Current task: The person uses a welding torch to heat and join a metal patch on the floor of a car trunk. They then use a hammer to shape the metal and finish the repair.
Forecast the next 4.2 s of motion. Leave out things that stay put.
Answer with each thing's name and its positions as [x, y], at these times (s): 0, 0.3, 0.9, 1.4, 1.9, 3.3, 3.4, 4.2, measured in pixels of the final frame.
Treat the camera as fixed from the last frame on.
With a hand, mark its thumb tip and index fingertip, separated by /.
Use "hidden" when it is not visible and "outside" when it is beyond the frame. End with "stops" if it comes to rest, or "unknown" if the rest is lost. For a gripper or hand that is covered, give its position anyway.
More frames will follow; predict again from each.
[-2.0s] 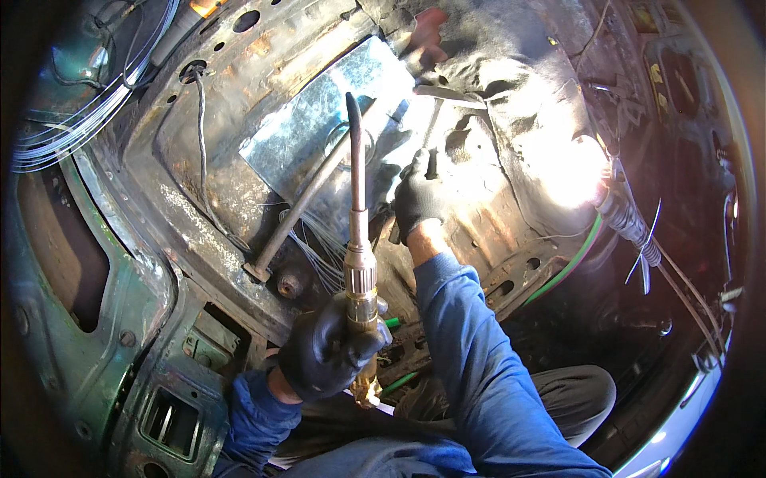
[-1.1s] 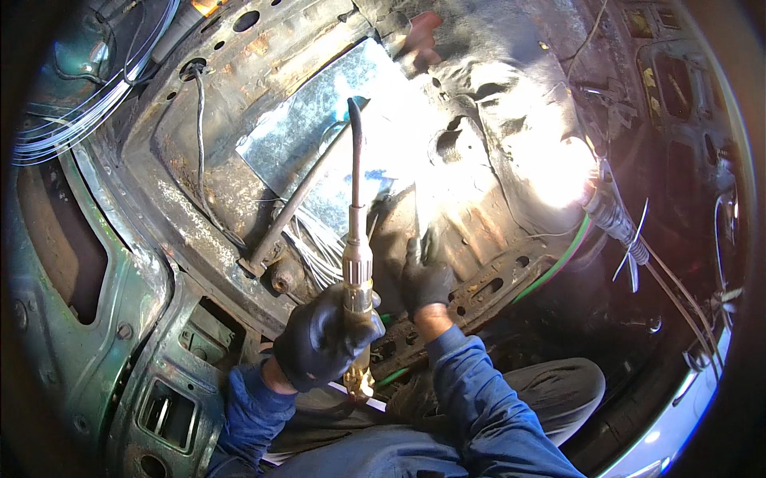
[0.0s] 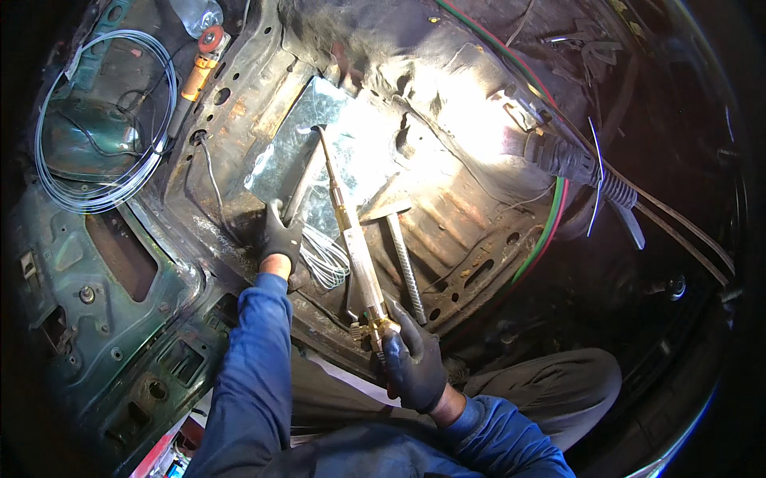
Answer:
brass welding torch: [354, 239] [357, 238] [342, 224] [328, 228] [364, 217] [395, 195] [393, 197] [410, 219]
long steel chisel bar: [305, 185] [307, 188] [322, 172] [322, 171] [331, 201] [323, 216] stops
left hand: [306, 214]/[292, 205] [297, 228]/[289, 210] [311, 198]/[306, 186] [312, 198]/[305, 185] [316, 237]/[310, 222] [318, 246]/[300, 220] [318, 246]/[300, 220] [345, 253]/[316, 239]
right hand: [381, 332]/[386, 296] [372, 338]/[385, 299] [362, 341]/[377, 294] [356, 351]/[374, 293] [371, 319]/[387, 284] [406, 273]/[427, 248] [406, 273]/[428, 247] [439, 331]/[455, 280]

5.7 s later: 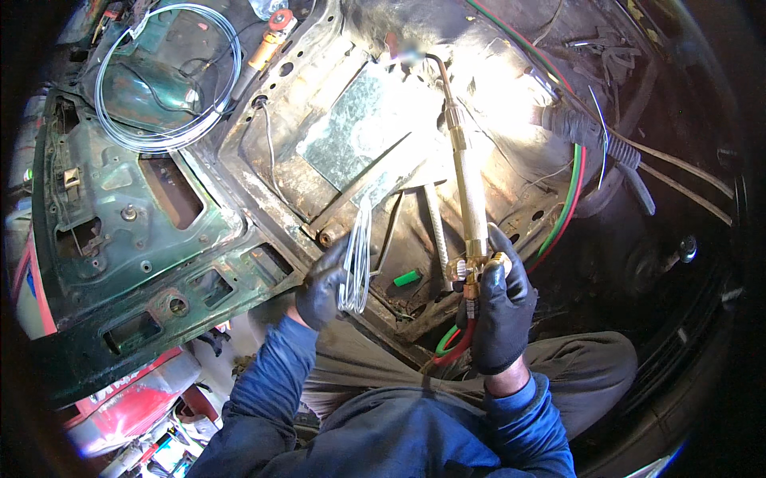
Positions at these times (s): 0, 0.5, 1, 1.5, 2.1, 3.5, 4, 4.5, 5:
brass welding torch: [467, 170] [442, 164] [424, 153] stops
small coil of filler wire: [357, 257] [344, 185] [382, 160] [390, 155] [393, 156] hidden hidden hidden hidden
left hand: [344, 264]/[360, 230] [332, 156]/[369, 164] [378, 147]/[388, 142] [390, 141]/[398, 143] stops
right hand: [489, 261]/[489, 232] [457, 228]/[467, 215] [424, 214]/[442, 207] [424, 207]/[438, 202] [434, 199]/[429, 207] [440, 191]/[434, 197] [440, 190]/[434, 197] [440, 191]/[433, 199] [444, 191]/[431, 203]

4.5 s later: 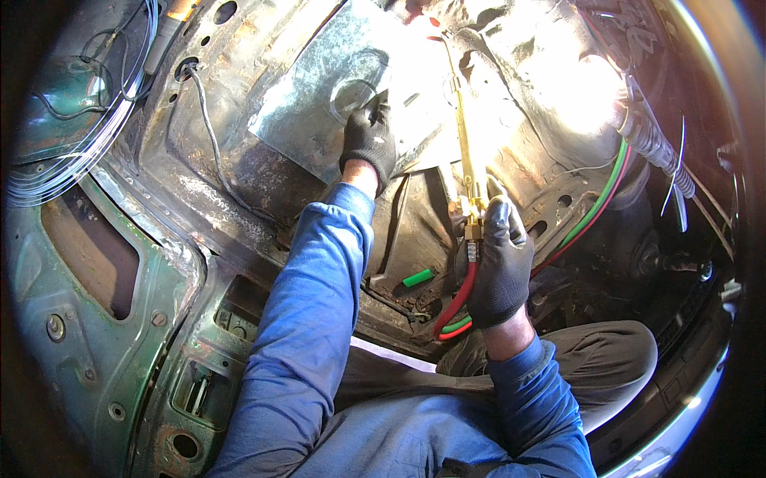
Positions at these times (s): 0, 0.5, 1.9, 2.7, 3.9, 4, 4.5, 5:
brass welding torch: [468, 143] [467, 144] [470, 143] [377, 206] [373, 189] [376, 184] [380, 186] [393, 185]
hammer with rebar handle: [452, 198] [452, 198] [452, 198] [452, 198] [446, 103] [446, 93] [422, 71] [462, 212]
small coil of filler wire: hidden hidden hidden [322, 181] [324, 206] [328, 204] [333, 206] [355, 184]
left hand: [385, 102]/[389, 103] [385, 101]/[389, 104] [389, 101]/[395, 103] [387, 231]/[365, 195] [395, 259]/[385, 241] [396, 261]/[386, 241] [399, 265]/[384, 248] [404, 231]/[390, 201]
right hand: [498, 200]/[474, 200] [502, 199]/[474, 207] [506, 199]/[473, 201] [411, 337]/[426, 267] [439, 118]/[431, 125] [430, 111]/[429, 113] [406, 88]/[415, 98] [466, 235]/[470, 207]

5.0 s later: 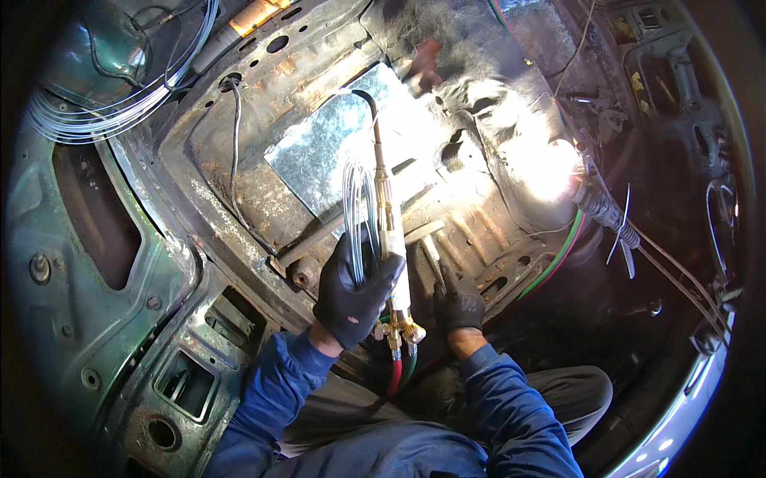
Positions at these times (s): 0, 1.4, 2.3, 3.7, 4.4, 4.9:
brass welding torch: [390, 227] [452, 176] stops
small coil of filler wire: [360, 221] [377, 225] [417, 272] [400, 312] stops
left hand: [396, 264]/[385, 240] [396, 250]/[376, 232] [402, 300]/[394, 265] [389, 299]/[388, 279] [395, 300]/[391, 276] [397, 302]/[393, 276]
right hand: [436, 284]/[442, 260] [471, 230]/[469, 209] [461, 256]/[460, 226] [463, 226]/[467, 206] [461, 244]/[458, 226] [465, 234]/[464, 219]

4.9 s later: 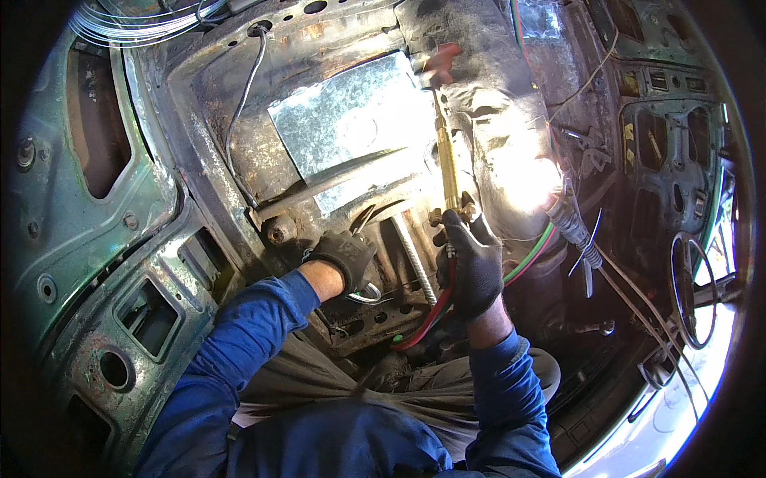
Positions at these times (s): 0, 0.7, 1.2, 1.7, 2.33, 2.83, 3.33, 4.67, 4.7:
left hand: [362, 279]/[363, 252] [367, 276]/[366, 252] [370, 277]/[368, 253] [367, 278]/[369, 253] [370, 276]/[369, 253] [376, 277]/[370, 253] [375, 278]/[369, 254] [386, 266]/[377, 250] [390, 263]/[380, 248]
right hand: [449, 218]/[447, 206] [448, 218]/[451, 201] [438, 235]/[439, 211] [444, 220]/[444, 205] [441, 216]/[447, 193] [443, 232]/[443, 205] stops

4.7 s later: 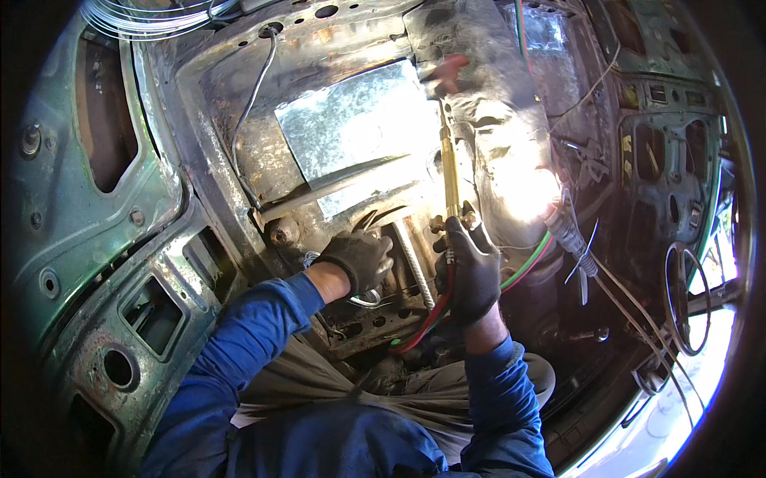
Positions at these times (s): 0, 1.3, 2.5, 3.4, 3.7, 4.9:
brass welding torch: [450, 173] [423, 184] [372, 190] [378, 192] [377, 192] [380, 212]
hammer with rebar handle: [410, 255] [436, 236] [439, 117] [449, 110] [443, 110] [431, 252]
left hand: [390, 264]/[381, 249] [430, 177]/[433, 181] [373, 230]/[374, 217] [374, 232]/[378, 220] [371, 232]/[375, 222] [390, 228]/[379, 233]
right hand: [444, 238]/[444, 221] [426, 266]/[440, 258] [442, 147]/[447, 123] [452, 142]/[460, 115] [451, 149]/[455, 123] [414, 290]/[407, 265]

